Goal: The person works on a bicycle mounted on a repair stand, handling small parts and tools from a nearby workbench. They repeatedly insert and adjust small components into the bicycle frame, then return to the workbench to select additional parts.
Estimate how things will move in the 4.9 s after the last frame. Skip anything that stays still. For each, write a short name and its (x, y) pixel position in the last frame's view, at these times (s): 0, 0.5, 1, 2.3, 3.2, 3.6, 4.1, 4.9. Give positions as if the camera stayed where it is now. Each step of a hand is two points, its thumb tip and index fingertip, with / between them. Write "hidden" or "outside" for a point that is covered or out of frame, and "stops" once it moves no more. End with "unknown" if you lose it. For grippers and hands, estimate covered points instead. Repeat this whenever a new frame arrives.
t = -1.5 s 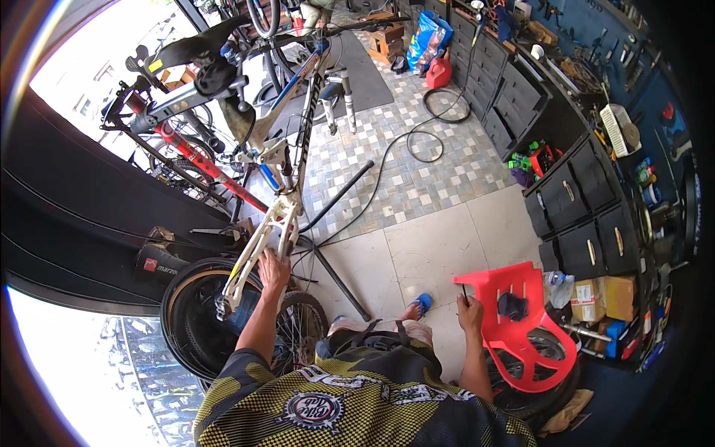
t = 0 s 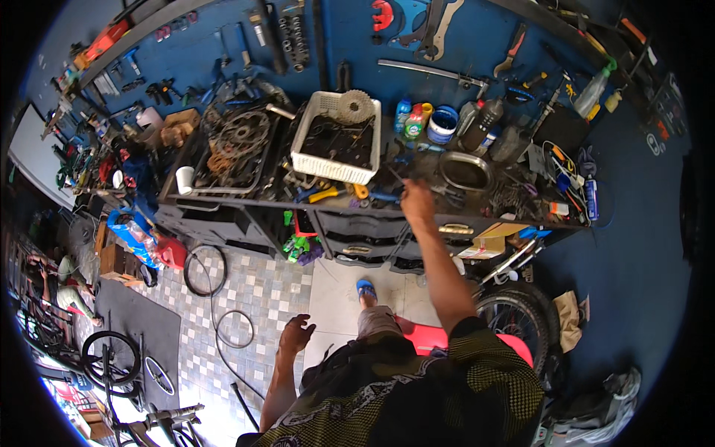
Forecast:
white and blue bicycle frame: (136, 431) (136, 431) (136, 431) (136, 431) outside outside stops
left hand: (314, 326)/(308, 316) (332, 292)/(324, 286) (337, 291)/(329, 287) (317, 427)/(312, 427) outside outside stops
right hand: (407, 191)/(405, 182) (421, 140)/(435, 131) (427, 141)/(445, 134) outside outside outside outside outside

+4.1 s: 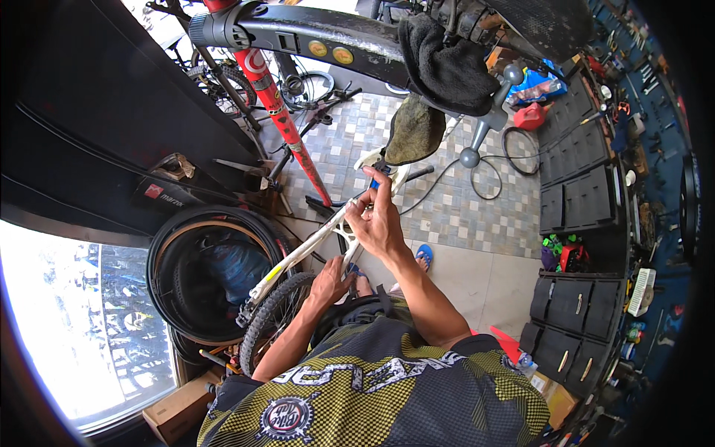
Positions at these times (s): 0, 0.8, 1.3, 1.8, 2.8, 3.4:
left hand: (353, 276)/(342, 259) (353, 276)/(342, 257) (355, 274)/(343, 258) (355, 275)/(344, 258) (366, 282)/(355, 261) (364, 281)/(354, 260)
right hand: (349, 207)/(368, 169) (351, 210)/(370, 175) (346, 211)/(369, 166) (347, 212)/(368, 167) (424, 214)/(415, 186) (427, 214)/(418, 188)

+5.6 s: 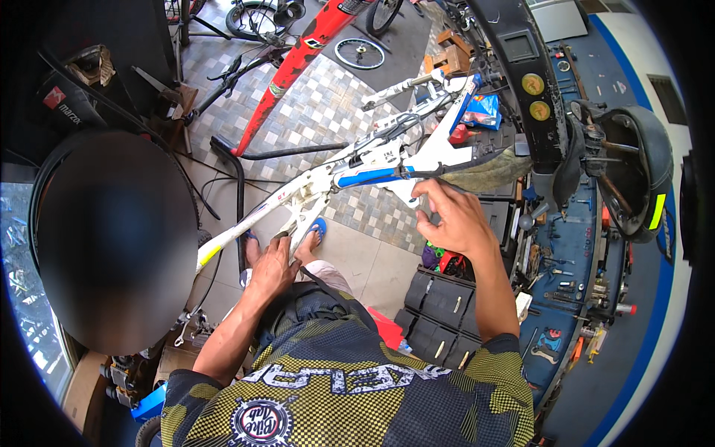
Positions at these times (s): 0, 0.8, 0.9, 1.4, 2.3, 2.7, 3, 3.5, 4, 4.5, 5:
white and blue bicycle frame: (365, 177) (365, 171) (363, 171) (398, 184) (559, 300) stops
left hand: (298, 265)/(288, 239) (298, 261)/(288, 235) (297, 260)/(287, 234) (282, 252)/(276, 225) (442, 294)/(453, 284) (472, 277)/(480, 272) (488, 280)/(495, 276) (496, 311)/(499, 307) (522, 301)/(524, 301) (508, 298)/(507, 296) (516, 297)/(515, 296)
right hand: (422, 214)/(420, 194) (420, 211)/(416, 191) (420, 212)/(416, 191) (409, 235)/(412, 202) (456, 304)/(455, 303) (484, 301)/(478, 306) (489, 315)/(491, 315) (510, 311)/(511, 310) (505, 305)/(506, 305) (514, 322)/(517, 320) (513, 324)/(514, 323)

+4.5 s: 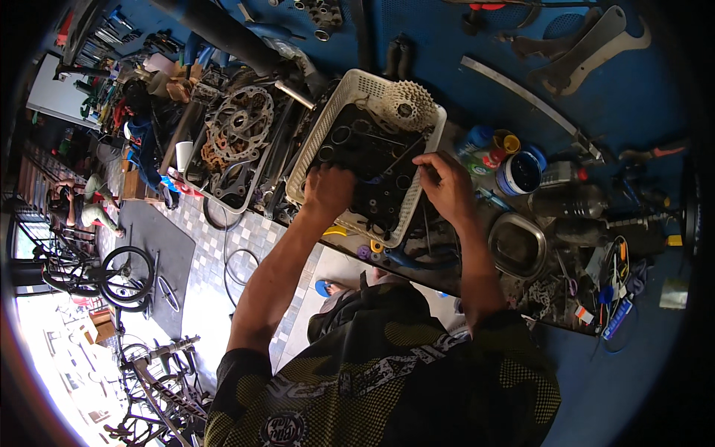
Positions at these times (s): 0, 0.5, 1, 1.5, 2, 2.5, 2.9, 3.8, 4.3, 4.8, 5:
small metal washer: hidden hidden (347, 149) (344, 162) (349, 175) (356, 190) (361, 203) (329, 239) (316, 263) (242, 341) (226, 390)
small metal washer: hidden hidden hidden hidden hidden hidden hidden (374, 120) (374, 120) (233, 285) (205, 351)
left hand: (346, 187)/(343, 184) (346, 155)/(346, 152) (340, 151)/(343, 153) (337, 162)/(339, 157) (343, 163)/(341, 160) (344, 142)/(346, 132) (358, 208)/(354, 191) (328, 241)/(333, 238) (310, 266)/(317, 265) (244, 349)/(243, 346) (230, 392)/(225, 392)
right hand: (422, 169)/(419, 159) (430, 176)/(428, 167) (423, 174)/(418, 167) (418, 165)/(412, 155) (432, 154)/(437, 150) (439, 142)/(440, 137) (400, 178)/(399, 171) (384, 126)/(379, 121) (373, 126)/(373, 117) (237, 286)/(227, 280) (209, 352)/(202, 346)

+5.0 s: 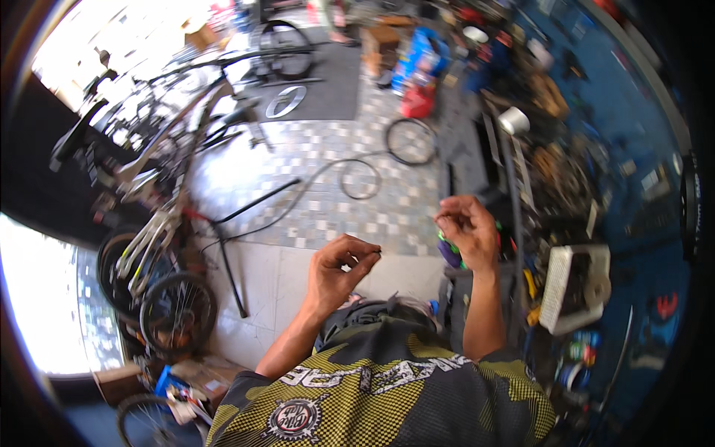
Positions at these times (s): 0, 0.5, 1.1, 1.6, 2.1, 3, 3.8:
small metal washer: (379, 253) (203, 267) (127, 224) (132, 191) (135, 191) (134, 200) (136, 212)
small metal washer: (438, 217) (234, 239) (156, 206) (174, 191) (155, 211) (139, 193) (141, 200)
left hand: (374, 257)/(374, 252) (202, 270)/(203, 269) (126, 225)/(126, 224) (133, 193)/(129, 191) (138, 192)/(131, 189) (139, 203)/(129, 197) (138, 214)/(133, 209)
right hand: (442, 223)/(443, 211) (237, 240)/(233, 236) (159, 206)/(157, 205) (174, 193)/(173, 190) (157, 213)/(154, 210) (139, 195)/(138, 190) (142, 205)/(140, 198)

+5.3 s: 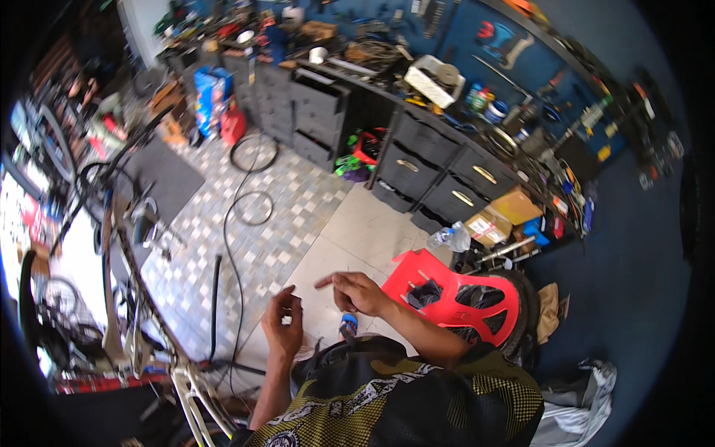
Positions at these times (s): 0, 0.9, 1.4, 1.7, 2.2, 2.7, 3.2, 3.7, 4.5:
small silver spacer: hidden hidden hidden hidden (430, 83) (448, 77) (429, 93) hidden hidden
left hand: (296, 302)/(292, 289) (388, 133)/(378, 141) (410, 105)/(404, 108) (430, 97)/(429, 93) (430, 88)/(427, 79) (449, 82)/(449, 71) (431, 72)/(429, 62) (432, 76)/(430, 66) (425, 78)/(421, 69)
right hand: (333, 278)/(317, 287) (416, 149)/(410, 154) (453, 96)/(455, 92) (436, 82)/(436, 80) (432, 82)/(432, 85) (449, 76)/(447, 80) (430, 92)/(429, 89) (431, 103)/(429, 98) (437, 97)/(435, 93)

